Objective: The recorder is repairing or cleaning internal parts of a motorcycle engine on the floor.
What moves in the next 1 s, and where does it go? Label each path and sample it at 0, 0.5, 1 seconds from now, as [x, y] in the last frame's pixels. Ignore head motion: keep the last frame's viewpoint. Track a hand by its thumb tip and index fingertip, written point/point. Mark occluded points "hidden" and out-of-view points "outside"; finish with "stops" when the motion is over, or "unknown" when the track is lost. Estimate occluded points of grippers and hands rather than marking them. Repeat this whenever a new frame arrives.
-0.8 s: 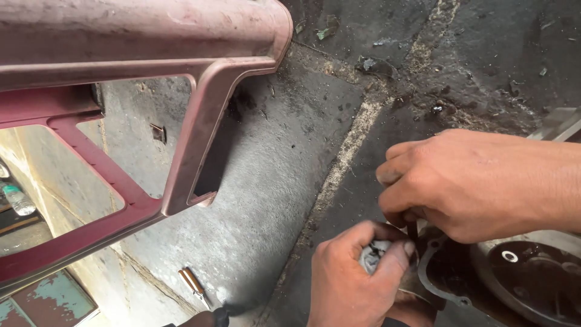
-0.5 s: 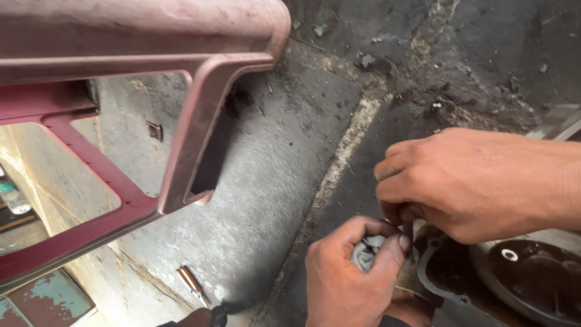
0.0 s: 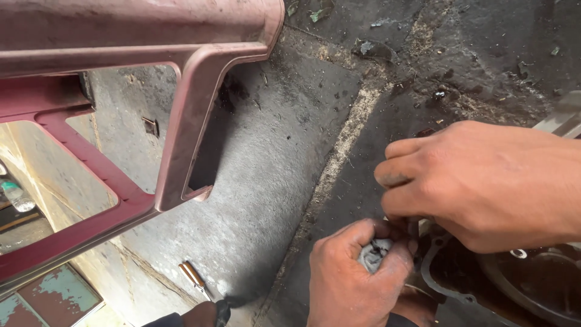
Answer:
right hand: [436, 214]/[420, 213] [452, 208]/[423, 218] [448, 205]/[416, 216]

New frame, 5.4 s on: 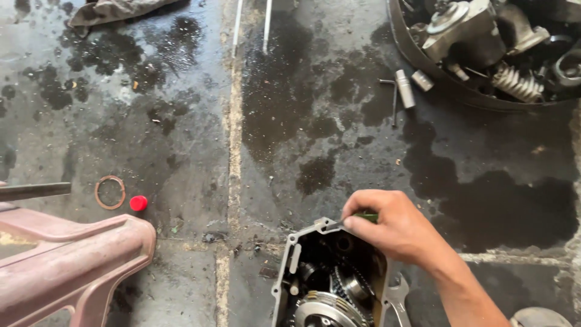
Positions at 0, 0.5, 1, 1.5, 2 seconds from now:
open engine crankcase with clutch: [330, 286] [331, 293] [331, 297] [319, 293] [351, 262]
grey cloth rag: hidden hidden outside [232, 321] [282, 313]
green-handled scraper blade: [356, 219] [334, 210] [418, 263] [396, 247] [400, 180]
right hand: [347, 223]/[347, 218] [333, 222]/[330, 213] [405, 258]/[406, 249] [391, 251]/[395, 247] [392, 179]/[398, 175]

